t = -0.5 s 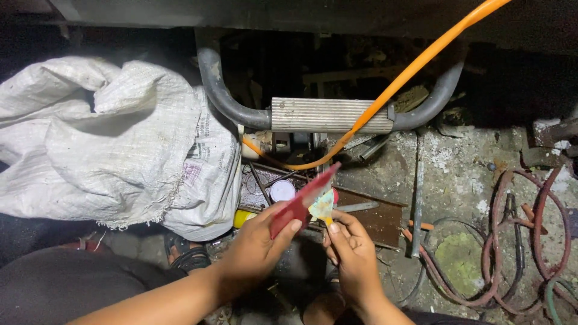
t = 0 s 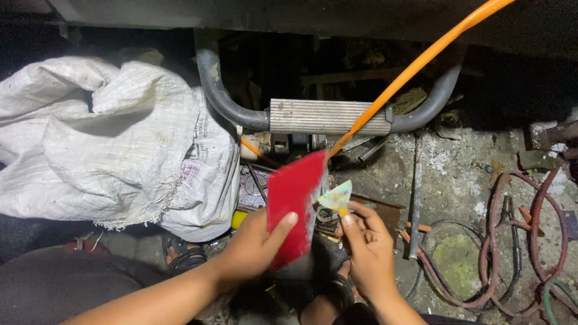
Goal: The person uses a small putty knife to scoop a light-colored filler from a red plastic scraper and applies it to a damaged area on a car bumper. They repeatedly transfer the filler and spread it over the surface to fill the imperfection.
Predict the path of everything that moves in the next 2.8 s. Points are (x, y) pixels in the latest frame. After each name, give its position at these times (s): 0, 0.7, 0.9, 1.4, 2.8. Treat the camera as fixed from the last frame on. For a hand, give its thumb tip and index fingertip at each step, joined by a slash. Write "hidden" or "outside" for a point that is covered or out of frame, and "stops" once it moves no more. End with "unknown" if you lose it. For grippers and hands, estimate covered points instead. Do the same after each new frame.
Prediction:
red plastic scraper board: (296, 208) (279, 209) (273, 196) (289, 195) (296, 197)
small putty knife with yellow handle: (340, 205) (326, 219) (339, 216) (330, 218) (325, 216)
left hand: (292, 216)/(289, 234) (269, 185)/(284, 177) (262, 177)/(275, 170) (286, 202)/(296, 212) (294, 219)/(304, 205)
right hand: (346, 220)/(346, 205) (344, 230)/(329, 214) (359, 226)/(341, 210) (339, 225)/(333, 213) (334, 224)/(330, 214)

